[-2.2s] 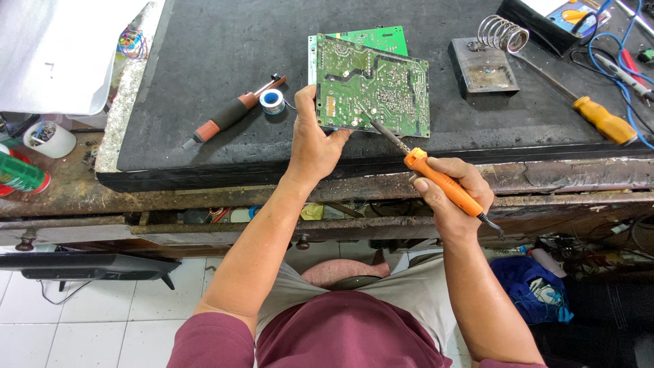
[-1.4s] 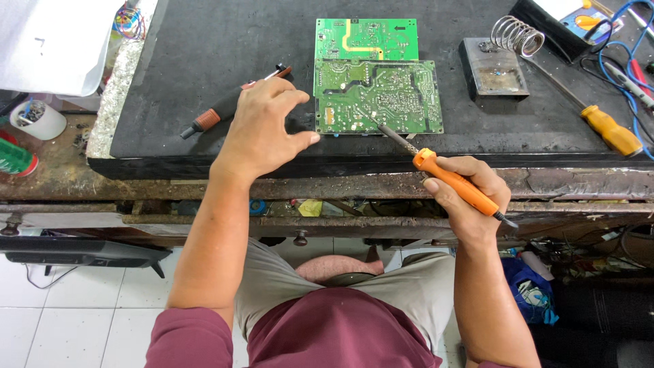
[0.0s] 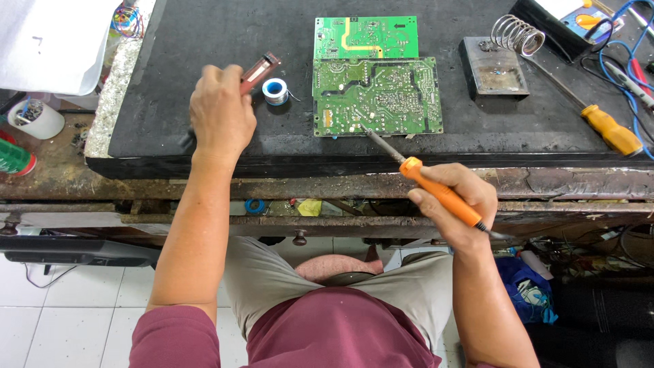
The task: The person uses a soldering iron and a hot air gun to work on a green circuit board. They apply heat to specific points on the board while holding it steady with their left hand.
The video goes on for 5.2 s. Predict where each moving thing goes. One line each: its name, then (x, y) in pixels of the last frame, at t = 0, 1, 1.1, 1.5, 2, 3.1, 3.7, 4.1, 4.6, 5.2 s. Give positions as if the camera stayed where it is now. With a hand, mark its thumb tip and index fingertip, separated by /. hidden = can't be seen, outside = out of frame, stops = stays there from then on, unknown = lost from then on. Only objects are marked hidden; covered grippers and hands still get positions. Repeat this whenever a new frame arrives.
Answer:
orange soldering iron: (420, 176) (414, 181) (414, 181) (415, 180) (416, 181) (423, 176) (423, 173) (467, 155) (441, 163) (432, 168)
red and black desoldering pump: (231, 99) (287, 129) (290, 129) (294, 103) (307, 64) (321, 62) (378, 73) (330, 97) (310, 137) (302, 90)
left hand: (248, 98)/(240, 77) (265, 95)/(310, 139) (276, 93)/(311, 142) (293, 89)/(309, 87) (314, 46)/(314, 41) (330, 49)/(333, 42) (394, 87)/(398, 79) (364, 115)/(368, 109) (309, 116)/(331, 128) (314, 81)/(321, 71)
right hand: (412, 194)/(423, 175) (404, 196)/(418, 177) (403, 197)/(417, 176) (406, 198)/(419, 179) (407, 198)/(420, 180) (415, 194)/(426, 173) (423, 190)/(436, 172) (490, 166)/(478, 151) (442, 170)/(452, 161) (431, 172)/(439, 163)

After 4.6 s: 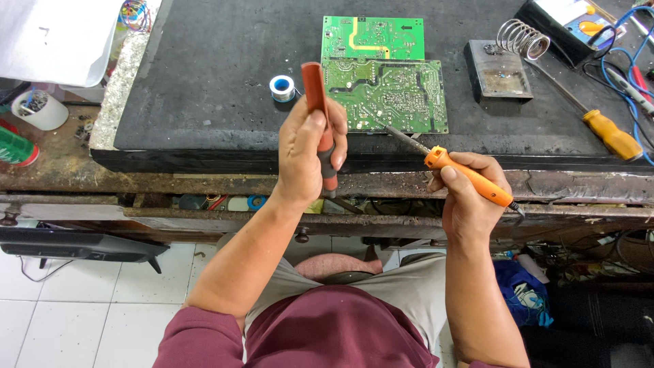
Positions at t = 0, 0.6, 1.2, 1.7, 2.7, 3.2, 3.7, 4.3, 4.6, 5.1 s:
orange soldering iron: (446, 164) (437, 168) (436, 165) (432, 167) (520, 187) (456, 172) (449, 172) (448, 175) (448, 177) (438, 173)
red and black desoldering pump: (322, 133) (318, 84) (322, 84) (337, 66) (397, 90) (321, 139) (348, 106) (352, 122) (352, 117) (324, 118)
left hand: (320, 112)/(341, 125) (328, 77)/(334, 68) (335, 76)/(339, 72) (345, 51)/(352, 41) (413, 109)/(418, 103) (316, 117)/(343, 144) (357, 116)/(368, 103) (368, 120)/(376, 118) (365, 105)/(370, 106) (346, 115)/(343, 107)
right hand: (446, 171)/(456, 162) (435, 172)/(444, 163) (431, 167)/(442, 159) (426, 172)/(437, 161) (533, 198)/(536, 190) (458, 180)/(468, 166) (450, 174)/(460, 164) (448, 178)/(458, 168) (449, 180)/(461, 169) (437, 176)/(448, 166)

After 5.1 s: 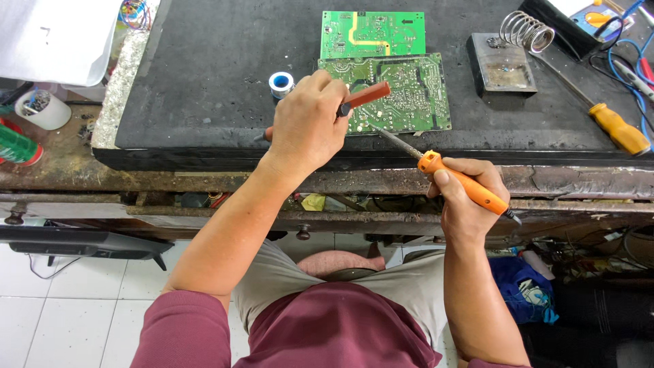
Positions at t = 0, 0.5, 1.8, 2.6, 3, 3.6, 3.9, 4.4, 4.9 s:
orange soldering iron: (440, 169) (431, 176) (468, 172) (442, 161) stops
red and black desoldering pump: (325, 113) (324, 120) (322, 114) (342, 109) (343, 109) (300, 60) (267, 58) (274, 63) (284, 69)
left hand: (346, 110)/(343, 102) (346, 118)/(346, 112) (346, 114)/(340, 102) (356, 115)/(364, 100) (355, 110)/(366, 101) (329, 59)/(302, 52) (287, 57)/(277, 48) (297, 71)/(288, 54) (302, 76)/(299, 58)
right hand: (439, 171)/(451, 161) (424, 181)/(442, 170) (468, 186)/(479, 168) (441, 168)/(452, 154) (444, 169)/(457, 156) (438, 170)/(449, 157) stops

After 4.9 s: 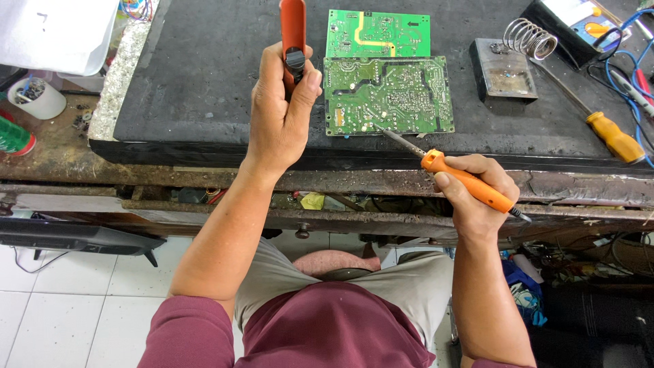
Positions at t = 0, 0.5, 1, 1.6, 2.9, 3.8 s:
red and black desoldering pump: (294, 66) (295, 67) (336, 57) (342, 60) (367, 62) (321, 130)
left hand: (313, 74)/(309, 56) (316, 74)/(311, 57) (350, 54)/(351, 40) (357, 56)/(358, 45) (383, 62)/(384, 55) (321, 121)/(340, 130)

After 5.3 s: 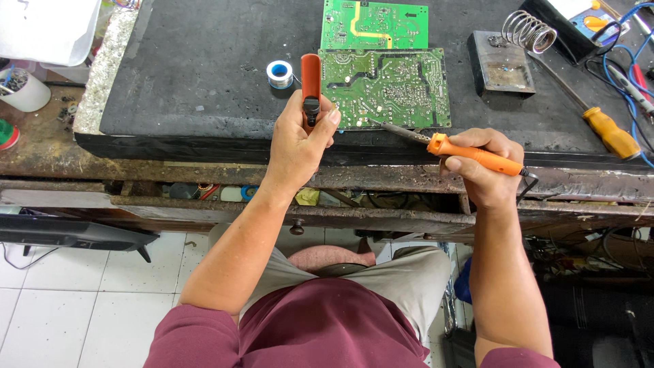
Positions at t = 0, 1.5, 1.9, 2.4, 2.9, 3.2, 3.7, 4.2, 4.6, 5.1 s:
orange soldering iron: (450, 148) (456, 89) (442, 161) (422, 181) (415, 183) (417, 181) (458, 175) (435, 163) stops
red and black desoldering pump: (311, 114) (311, 115) (313, 113) (321, 60) (350, 40) (359, 37) (355, 60) (293, 116) (301, 106) (304, 110)
left hand: (337, 112)/(332, 111) (335, 117)/(326, 118) (330, 118)/(330, 110) (340, 57)/(340, 51) (365, 33)/(366, 26) (377, 34)/(378, 32) (377, 84)/(386, 75) (291, 90)/(314, 96) (335, 122)/(316, 93) (334, 130)/(320, 94)
right hand: (450, 162)/(458, 143) (464, 90)/(456, 83) (439, 165)/(451, 152) (415, 190)/(432, 177) (404, 193)/(421, 183) (409, 192)/(424, 183) (457, 181)/(469, 172) (434, 169)/(447, 158) stops

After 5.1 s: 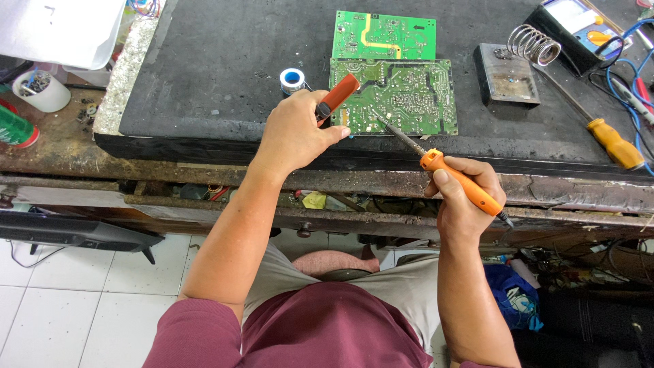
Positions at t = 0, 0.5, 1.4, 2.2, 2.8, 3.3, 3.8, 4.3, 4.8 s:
orange soldering iron: (440, 168) (441, 168) (452, 152) (449, 153) (447, 154) (445, 157) (444, 157) (512, 158) (450, 161)
red and black desoldering pump: (315, 116) (314, 117) (320, 116) (321, 118) (334, 82) (372, 37) (369, 38) (416, 54) (328, 133)
left hand: (343, 135)/(331, 101) (342, 134)/(329, 99) (345, 131)/(330, 99) (345, 131)/(332, 100) (352, 86)/(347, 80) (387, 30)/(389, 25) (382, 31)/(386, 23) (432, 72)/(435, 64) (328, 117)/(341, 156)
right hand: (440, 172)/(453, 163) (439, 171)/(452, 161) (451, 154)/(460, 143) (447, 156)/(458, 144) (443, 157)/(452, 150) (440, 160)/(449, 153) (440, 159)/(449, 153) (515, 165)/(523, 163) (450, 163)/(459, 153)

